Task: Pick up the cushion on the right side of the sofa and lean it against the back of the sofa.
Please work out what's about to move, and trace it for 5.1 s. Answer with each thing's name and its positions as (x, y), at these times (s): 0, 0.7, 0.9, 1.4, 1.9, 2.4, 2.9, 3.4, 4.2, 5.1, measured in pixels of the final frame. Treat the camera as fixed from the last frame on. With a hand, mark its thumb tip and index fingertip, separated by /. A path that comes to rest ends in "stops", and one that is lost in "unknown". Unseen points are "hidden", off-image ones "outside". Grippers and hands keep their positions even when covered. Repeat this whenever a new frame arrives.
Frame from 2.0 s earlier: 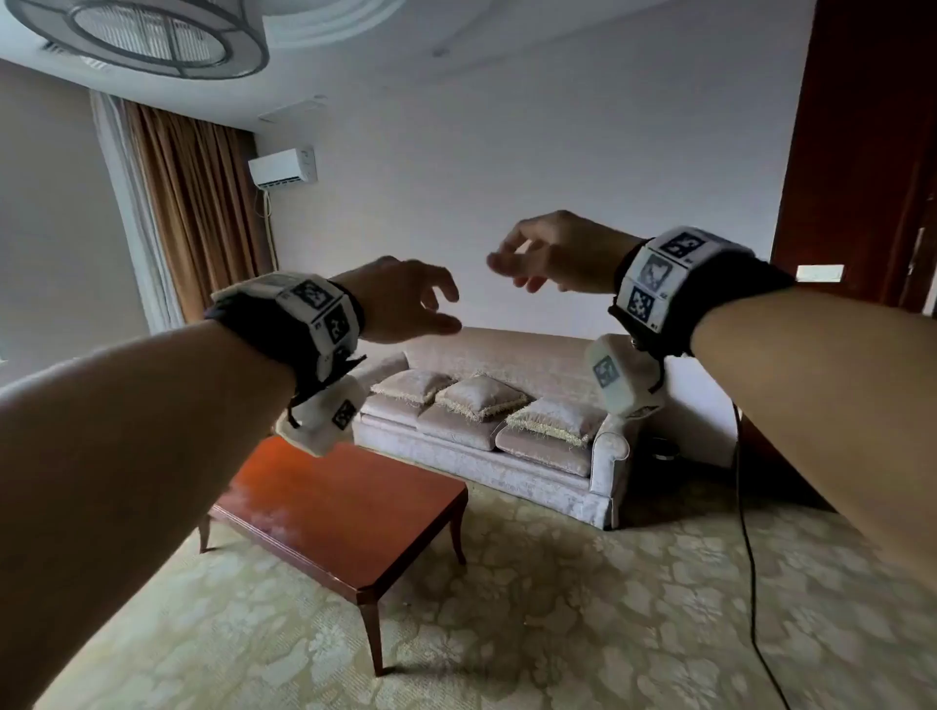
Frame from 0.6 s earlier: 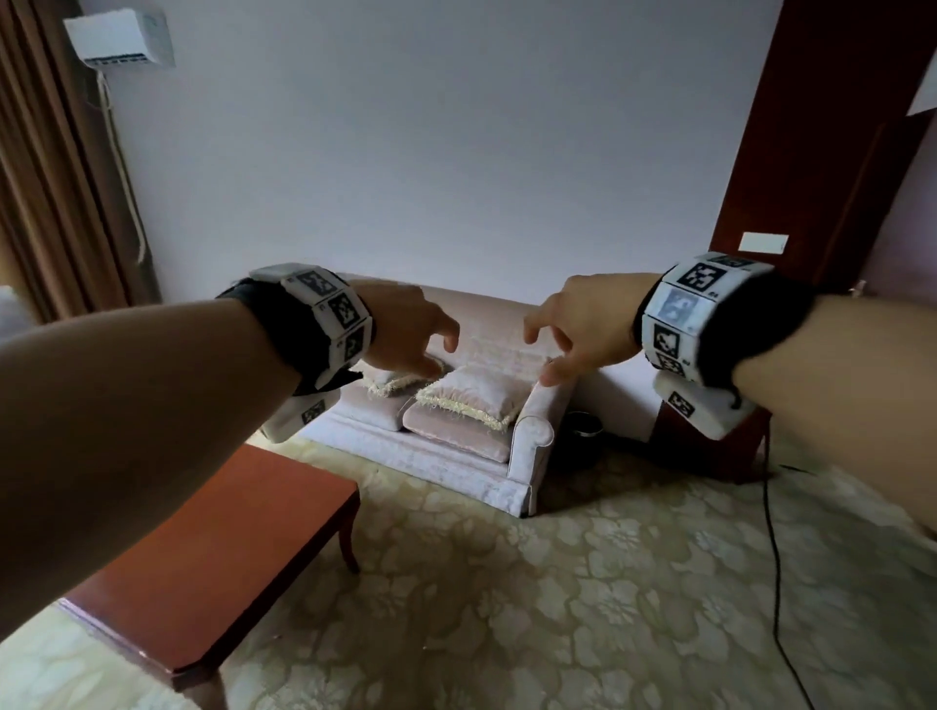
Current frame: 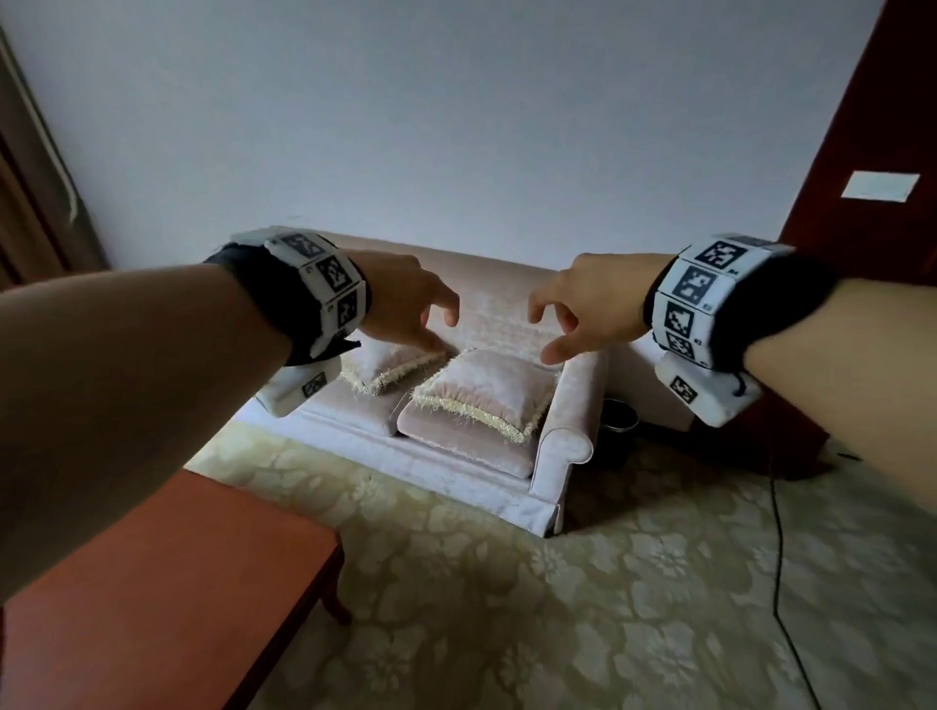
fringed pinkish-grey velvet cushion: (488, 392) (488, 392) (488, 392) (488, 392) (488, 392) (491, 385) (490, 380) (502, 319) (502, 316) (441, 294)
left hand: (453, 345)/(460, 321) (452, 264)/(459, 261) (462, 269)/(469, 268) (489, 305)/(490, 307) (489, 344)/(485, 348) (479, 360)/(474, 353) (479, 359)/(472, 351) (481, 321)/(469, 310) (481, 322)/(466, 310) (416, 309)/(417, 310)
right hand: (535, 355)/(534, 318) (481, 261)/(486, 255) (484, 265)/(491, 262) (508, 305)/(515, 307) (509, 348)/(523, 357) (514, 369)/(536, 371) (516, 368)/(538, 373) (518, 322)/(542, 320) (519, 324)/(541, 321) (439, 307)/(442, 305)

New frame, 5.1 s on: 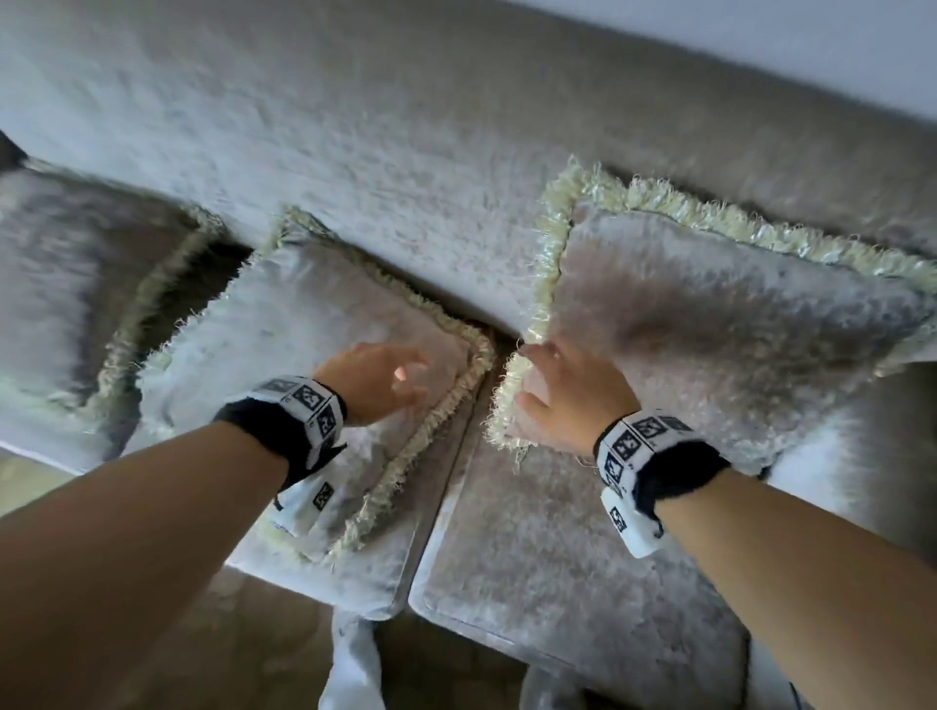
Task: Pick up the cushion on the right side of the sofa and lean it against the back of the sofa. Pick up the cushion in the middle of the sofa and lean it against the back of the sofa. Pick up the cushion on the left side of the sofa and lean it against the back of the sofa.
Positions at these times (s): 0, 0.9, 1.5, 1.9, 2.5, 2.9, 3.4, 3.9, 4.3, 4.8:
fringed pinkish-grey velvet cushion: (300, 359) (300, 359) (366, 419) (367, 414) (375, 300) (389, 242) (372, 245) (291, 267) stops
left hand: (427, 389)/(429, 365) (224, 328)/(248, 311) (269, 307)/(275, 272) (282, 311)/(286, 269) (211, 245)/(187, 175) (248, 216)/(212, 155) (218, 188)/(207, 163) (12, 237)/(42, 223) outside outside
right hand: (516, 388)/(521, 347) (315, 348)/(346, 334) (364, 347)/(424, 352) (379, 363)/(432, 364) (334, 269)/(416, 255) (376, 245)/(444, 221) (367, 253)/(421, 236) (118, 244)/(147, 227) outside outside

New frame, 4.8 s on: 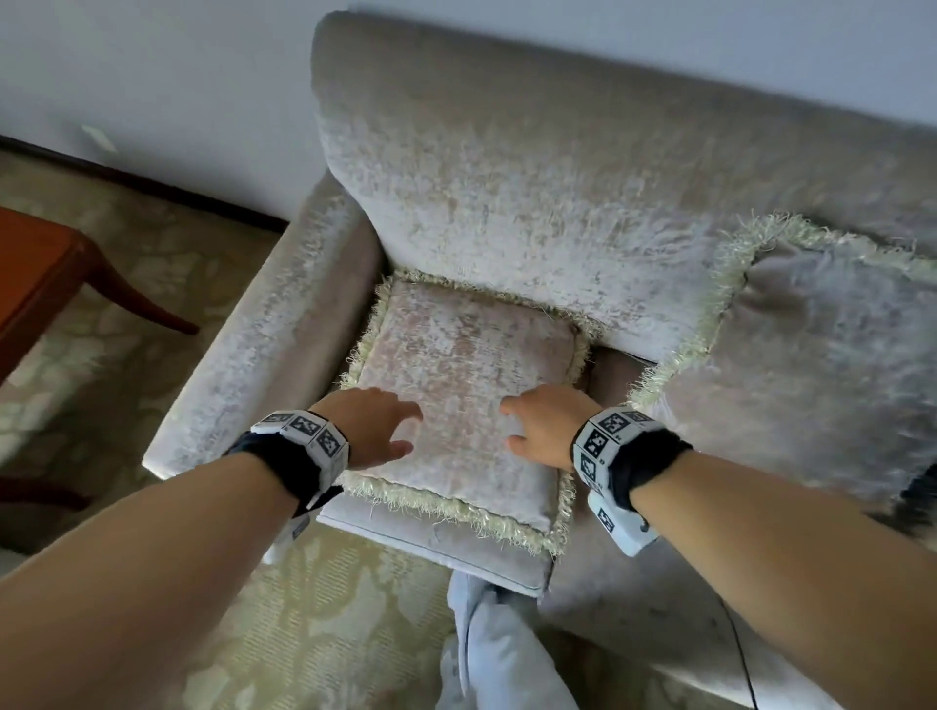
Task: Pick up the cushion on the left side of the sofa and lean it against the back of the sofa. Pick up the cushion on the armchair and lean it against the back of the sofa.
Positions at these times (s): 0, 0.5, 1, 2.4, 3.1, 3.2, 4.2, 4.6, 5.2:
fringed pinkish-grey velvet cushion: (457, 398) (457, 398) (461, 401) (478, 224) (483, 226) (481, 228) (408, 196) (408, 196) hidden
left hand: (417, 443)/(426, 413) (427, 358)/(426, 345) (415, 342)/(399, 320) (401, 238)/(371, 210) (412, 242)/(383, 223) (416, 245)/(384, 226) (107, 276)/(111, 258) outside outside
right hand: (507, 434)/(508, 412) (500, 374)/(512, 360) (507, 363)/(548, 348) (531, 266)/(597, 246) (528, 278)/(589, 268) (527, 279)/(589, 269) (204, 245)/(220, 224) outside outside

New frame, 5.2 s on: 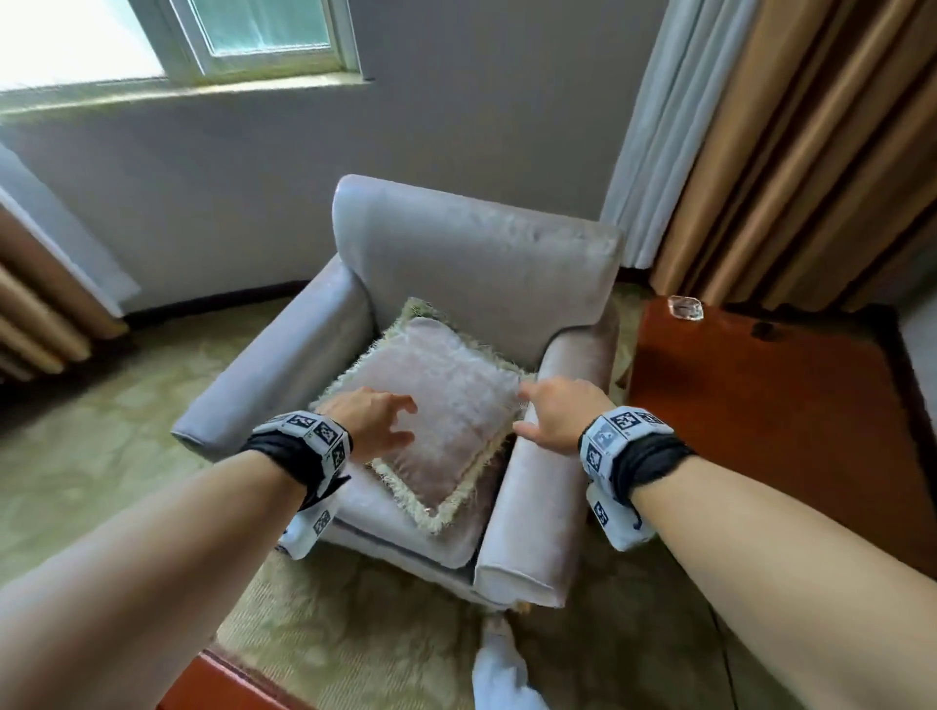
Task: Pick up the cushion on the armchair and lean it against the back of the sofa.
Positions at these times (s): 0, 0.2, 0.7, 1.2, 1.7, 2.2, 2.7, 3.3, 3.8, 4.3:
fringed mauve cushion with loose thread: (427, 413) (427, 413) (427, 413) (427, 413) (429, 397) (432, 401) (430, 382) (449, 288) (453, 310) (449, 312)
left hand: (415, 431)/(419, 407) (401, 366)/(403, 348) (372, 305)/(378, 297) (388, 304)/(392, 305) (405, 344)/(401, 335) (412, 357)/(406, 334) (400, 344)/(396, 317) (401, 293)/(380, 267) (405, 307)/(384, 284) (398, 309)/(384, 282)
right hand: (514, 422)/(520, 398) (476, 356)/(482, 338) (425, 296)/(435, 288) (440, 317)/(457, 322) (465, 382)/(499, 389) (471, 390)/(504, 397) (455, 365)/(495, 365) (466, 294)/(509, 293) (466, 311)/(507, 308) (471, 319)/(504, 308)

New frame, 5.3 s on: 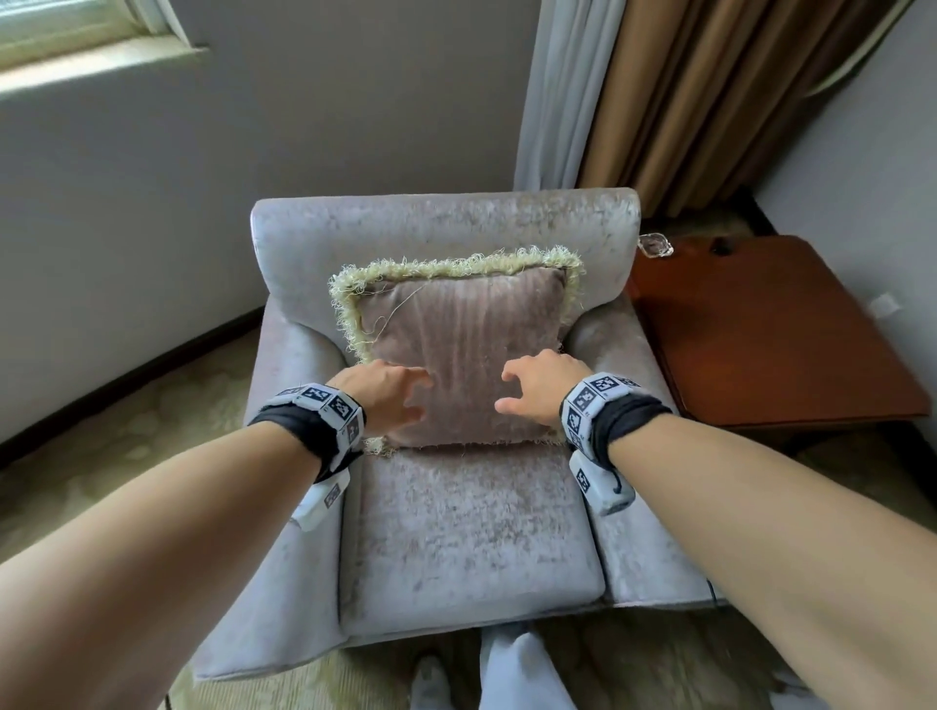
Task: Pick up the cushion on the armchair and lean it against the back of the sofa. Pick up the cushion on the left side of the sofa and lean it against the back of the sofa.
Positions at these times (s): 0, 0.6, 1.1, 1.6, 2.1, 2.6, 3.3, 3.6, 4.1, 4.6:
fringed mauve cushion with loose thread: (458, 351) (458, 351) (458, 351) (462, 329) (450, 313) (450, 321) (483, 308) (483, 308) hidden hidden
left hand: (428, 407)/(437, 376) (451, 362)/(452, 316) (435, 361)/(409, 332) (416, 365)/(376, 338) (404, 376)/(363, 376) (402, 373)/(368, 379) (563, 352)/(561, 343) (792, 421)/(784, 409) outside outside
right hand: (496, 400)/(507, 375) (511, 359)/(521, 337) (528, 353)/(553, 321) (514, 341)/(548, 324) (481, 308)/(496, 255) (486, 317)/(498, 274) (647, 383)/(653, 368) (877, 498)/(888, 485) outside outside

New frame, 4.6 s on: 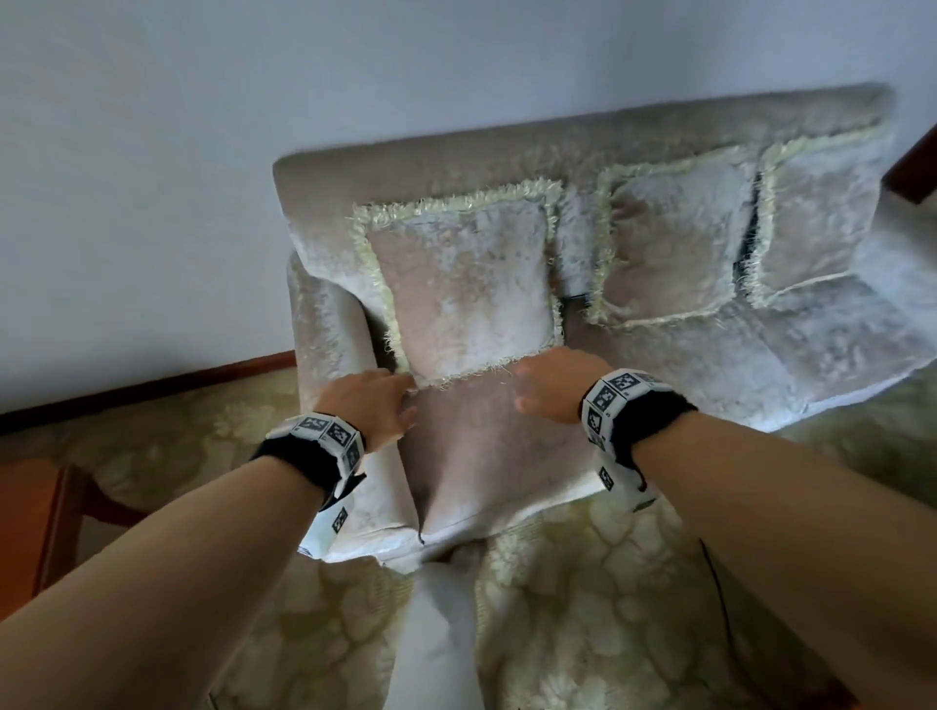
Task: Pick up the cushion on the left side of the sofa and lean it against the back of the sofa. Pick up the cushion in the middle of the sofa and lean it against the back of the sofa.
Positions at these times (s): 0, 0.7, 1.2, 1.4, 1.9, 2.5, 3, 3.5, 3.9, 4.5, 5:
fringed pinkish-grey velvet cushion: (466, 285) (466, 285) (459, 266) (461, 266) (463, 250) (459, 260) (470, 250) stops
left hand: (418, 405)/(414, 388) (450, 290)/(433, 269) (434, 300)/(411, 277) (437, 299)/(408, 275) (442, 304)/(415, 313) (428, 304)/(412, 320) (501, 248)/(487, 249) (616, 233)/(603, 226) (720, 239)/(709, 228) (798, 211)/(784, 203) (688, 228)/(667, 206)
right hand: (518, 400)/(527, 387) (529, 278)/(535, 260) (514, 276)/(528, 252) (515, 272)/(527, 250) (498, 227)/(497, 191) (496, 245)/(495, 214) (564, 247)/(564, 243) (669, 227)/(663, 219) (767, 236)/(756, 226) (834, 200)/(814, 193) (748, 205)/(742, 186)

